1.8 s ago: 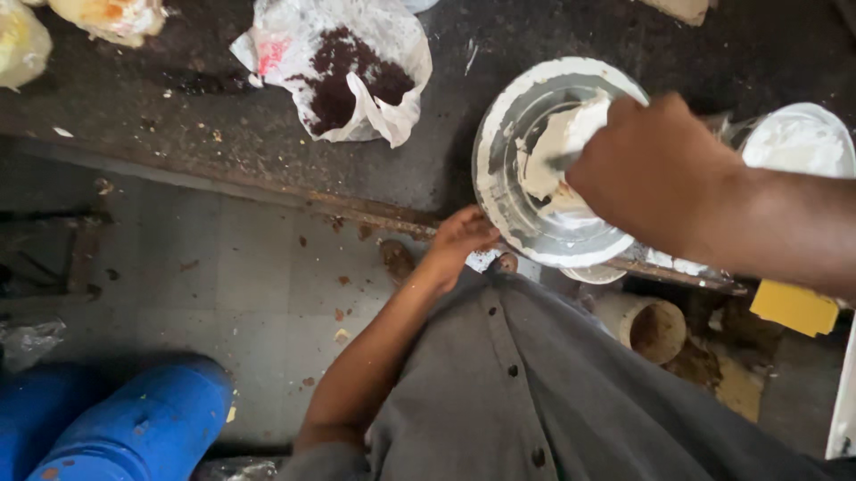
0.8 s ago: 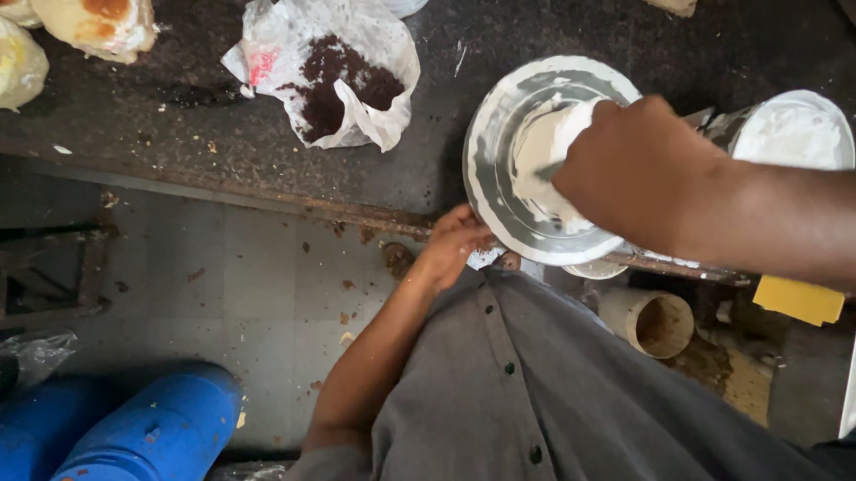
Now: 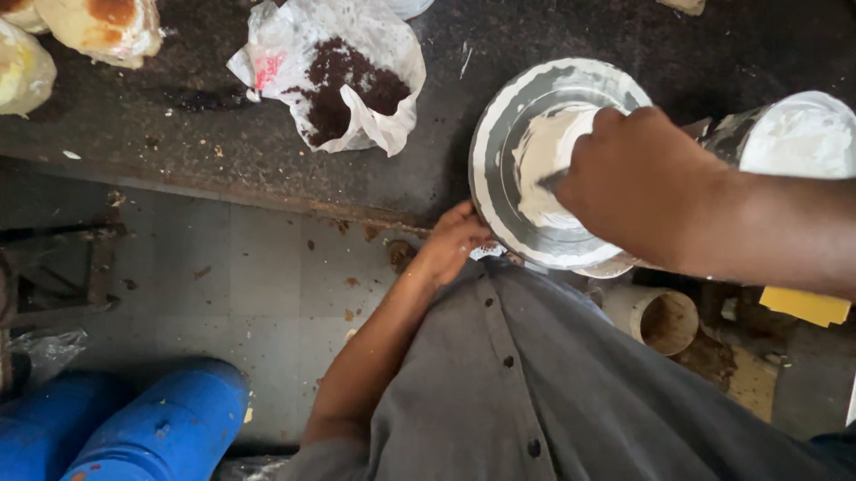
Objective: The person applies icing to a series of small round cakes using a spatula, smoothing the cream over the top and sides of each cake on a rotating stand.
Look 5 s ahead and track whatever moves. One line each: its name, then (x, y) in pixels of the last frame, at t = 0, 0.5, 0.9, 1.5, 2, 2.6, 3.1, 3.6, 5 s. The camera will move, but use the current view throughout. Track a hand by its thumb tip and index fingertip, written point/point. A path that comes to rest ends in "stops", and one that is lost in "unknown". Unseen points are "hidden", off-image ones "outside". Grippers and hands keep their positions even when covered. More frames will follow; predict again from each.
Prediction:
small round white iced cake: (570, 159) (569, 154) (569, 152) (574, 147) (573, 140) (572, 152) (570, 153) (574, 152) (559, 146)
metal icing spatula: (550, 182) (555, 171) (562, 140) (552, 178) (551, 176) (563, 148) (555, 166) (558, 172) hidden
left hand: (487, 232)/(498, 209) (491, 228)/(502, 209) (495, 231)/(506, 211) (486, 224)/(500, 200) (482, 230)/(501, 199) (482, 230)/(500, 201) (486, 229)/(502, 208) (485, 223)/(501, 212) (459, 187)/(481, 163)
right hand: (633, 204)/(619, 188) (635, 198)/(624, 182) (636, 202)/(610, 169) (629, 199)/(598, 173) (628, 194)/(604, 171) (629, 187)/(602, 163) (630, 190)/(606, 173) (629, 193)/(609, 174) (635, 203)/(624, 193)

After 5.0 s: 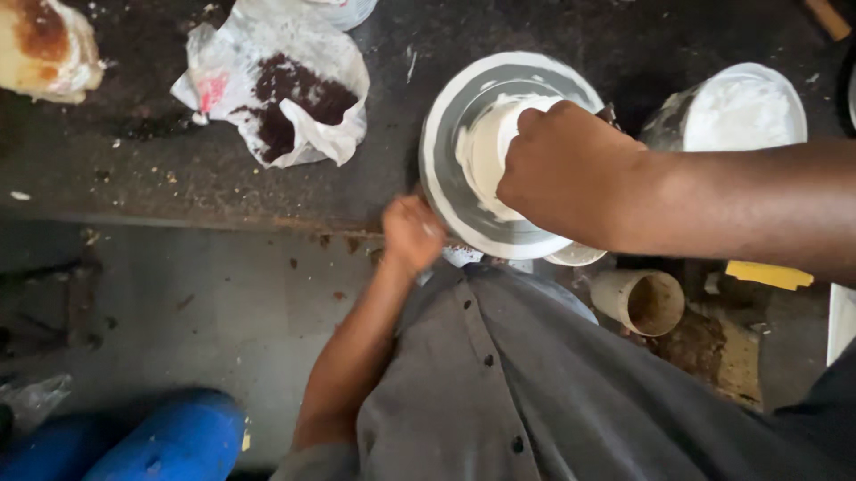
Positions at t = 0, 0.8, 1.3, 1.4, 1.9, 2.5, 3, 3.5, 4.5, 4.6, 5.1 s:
small round white iced cake: (516, 147) (523, 145) (533, 141) (534, 147) (529, 151) (528, 146) (522, 151) (517, 154) (525, 146) (523, 145) (522, 152)
left hand: (423, 195)/(443, 169) (410, 183)/(453, 176) (413, 176)/(462, 172) (412, 175)/(458, 175) (412, 186)/(454, 180) (390, 186)/(426, 181) (376, 182)/(433, 167) (374, 183)/(432, 174) (397, 172)/(455, 177) (397, 167)/(445, 172) (440, 207)/(454, 196)
right hand: (580, 197)/(569, 188) (584, 211)/(568, 198) (600, 212)/(575, 199) (599, 201)/(577, 189) (594, 198)/(577, 190) (591, 209)/(571, 197) (576, 210)/(565, 204) (578, 212)/(564, 204) (582, 198)/(572, 191) (578, 199)/(568, 190) (550, 185)/(540, 181)

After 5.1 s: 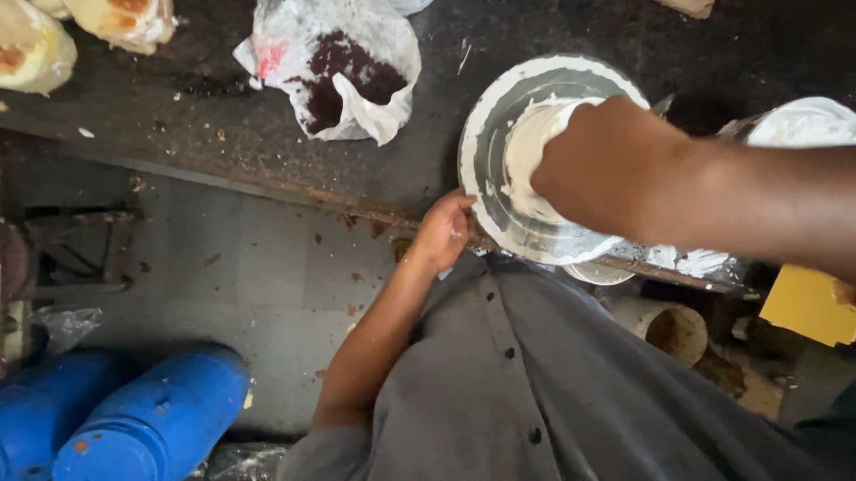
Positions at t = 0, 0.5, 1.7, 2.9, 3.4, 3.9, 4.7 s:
round metal cake turntable: (556, 159) (560, 161) (554, 145) (558, 141) (569, 144) (565, 138) (565, 148)
small round white iced cake: (560, 152) (565, 156) (558, 140) (576, 134) (577, 140) (576, 134) (572, 141)
metal icing spatula: hidden hidden hidden (620, 198) (578, 107) (561, 145) hidden
left hand: (470, 198)/(485, 190) (478, 206)/(493, 202) (435, 158)/(486, 157) (442, 174)/(510, 207) (447, 170)/(508, 203) (450, 171)/(509, 204) (399, 144)/(482, 146)
right hand: (592, 184)/(581, 179) (612, 162)/(602, 150) (605, 187)/(596, 181) (694, 196)/(691, 196) (653, 137)/(610, 118) (636, 155)/(611, 142) (656, 193)/(619, 175)

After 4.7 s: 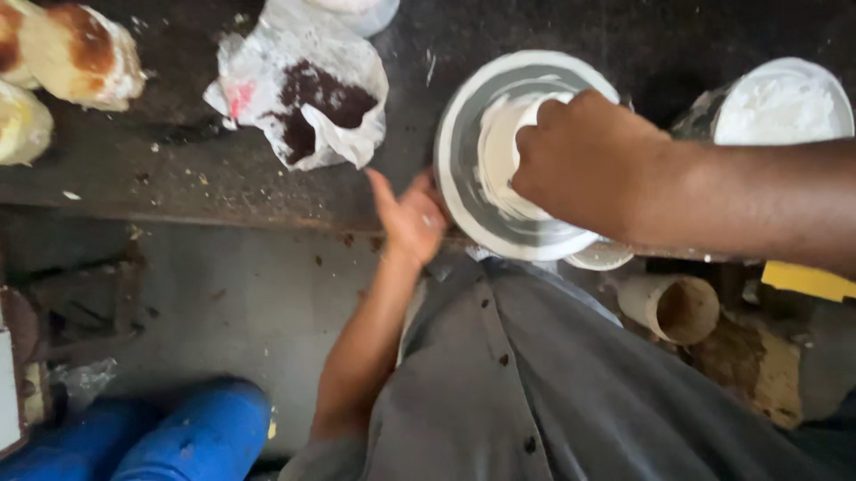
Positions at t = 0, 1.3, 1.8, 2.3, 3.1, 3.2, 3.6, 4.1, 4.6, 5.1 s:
round metal cake turntable: (531, 155) (501, 156) (515, 161) (536, 164) (533, 170) (537, 167) (535, 170) (529, 163) stops
small round white iced cake: (536, 147) (504, 151) (513, 150) (539, 154) stops
metal icing spatula: hidden outside (805, 207) (805, 207) (655, 225) (650, 229) (665, 203) (629, 226) (637, 229) (651, 199)
left hand: (368, 174)/(450, 164) (406, 169)/(415, 164) (427, 189)/(436, 178) (440, 201)/(452, 194) (417, 209)/(445, 197) (424, 226)/(471, 216) (393, 220)/(441, 202) (412, 227)/(472, 216) (402, 230)/(460, 214) (451, 79)/(448, 95)
right hand: (610, 196)/(573, 182) outside (821, 216)/(803, 203) (807, 263)/(814, 223) (679, 267)/(680, 250) (672, 265)/(669, 239) (676, 240)/(681, 223) (650, 264)/(648, 235) (667, 281)/(661, 253) (674, 244)/(679, 220)

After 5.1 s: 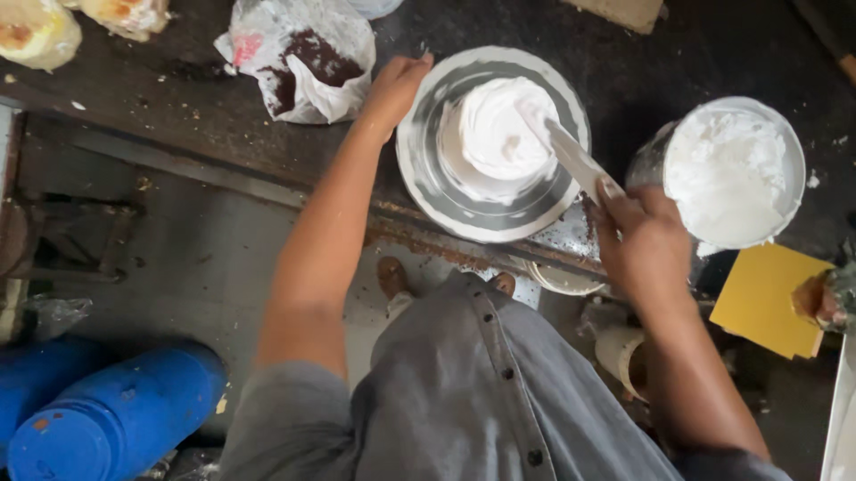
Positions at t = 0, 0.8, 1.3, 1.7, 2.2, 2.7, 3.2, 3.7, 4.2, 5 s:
round metal cake turntable: (492, 144) (486, 137) (491, 146) (496, 148) (489, 142) (496, 141) (486, 127) (474, 135) (479, 138) (487, 139)
small round white iced cake: (499, 136) (494, 126) (500, 136) (504, 138) (500, 131) (505, 130) (497, 115) (484, 126) (489, 132) (497, 130)
metal icing spatula: (578, 163) (557, 186) (560, 193) (566, 192) (534, 229) (468, 164) hidden hidden hidden hidden
left hand: (423, 54)/(424, 73) (448, 209)/(460, 217) (397, 192)/(421, 193) (480, 276)/(490, 263) (394, 184)/(420, 183) (448, 222)/(460, 209) (370, 162)/(395, 151) (381, 181)/(442, 178) (383, 180)/(442, 176) (386, 179)/(449, 185)
right hand: (596, 207)/(601, 184) (586, 231)/(581, 200) (589, 237)/(592, 218) (593, 237)/(593, 208) (577, 266)/(566, 234) (544, 161)/(546, 154) (506, 142)/(513, 141) (499, 145)/(505, 145) stops

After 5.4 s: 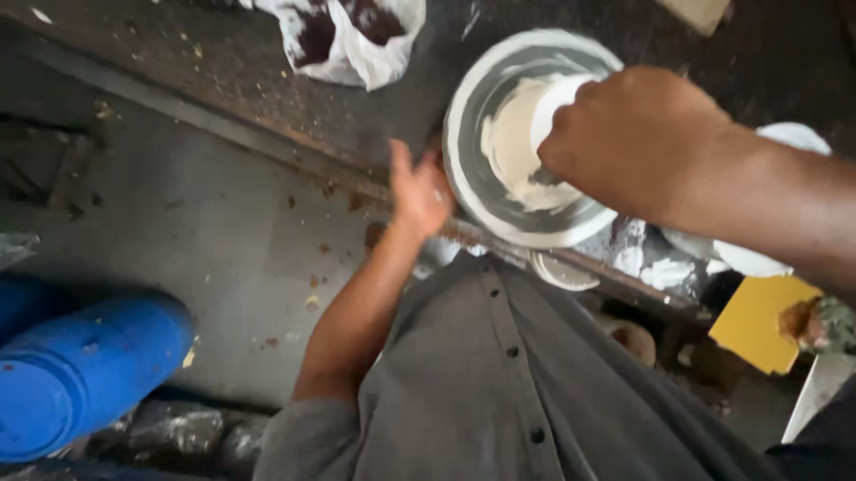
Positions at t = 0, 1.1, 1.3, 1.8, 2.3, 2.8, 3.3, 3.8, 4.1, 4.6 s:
round metal cake turntable: (542, 139) (546, 145) (542, 139) (557, 140) (559, 147) (555, 144) (539, 152) (556, 143) (552, 146) (563, 144)
small round white iced cake: (554, 134) (558, 137) (553, 133) (571, 132) (570, 141) (561, 133) (547, 138) (565, 127) (559, 132) (571, 130)
metal icing spatula: (546, 175) (538, 170) (539, 167) (745, 169) (723, 325) (683, 353) (654, 193) (635, 229) (627, 239) (631, 260)
left hand: (385, 146)/(450, 129) (435, 162)/(477, 161) (421, 135)/(464, 133) (464, 164)/(472, 156) (472, 167)/(464, 128) (477, 175)/(476, 168) (476, 87)/(477, 90) (516, 287)/(521, 270) (474, 191)/(451, 174) (536, 265)/(525, 235)
right hand: (603, 164)/(603, 164) (593, 152)/(591, 150) (591, 154)/(590, 155) (791, 228)/(773, 175) (715, 352)/(726, 355) (674, 384)/(671, 370) (644, 233)/(666, 196) (628, 265)/(644, 232) (621, 273)/(635, 238) (625, 307)/(645, 271)

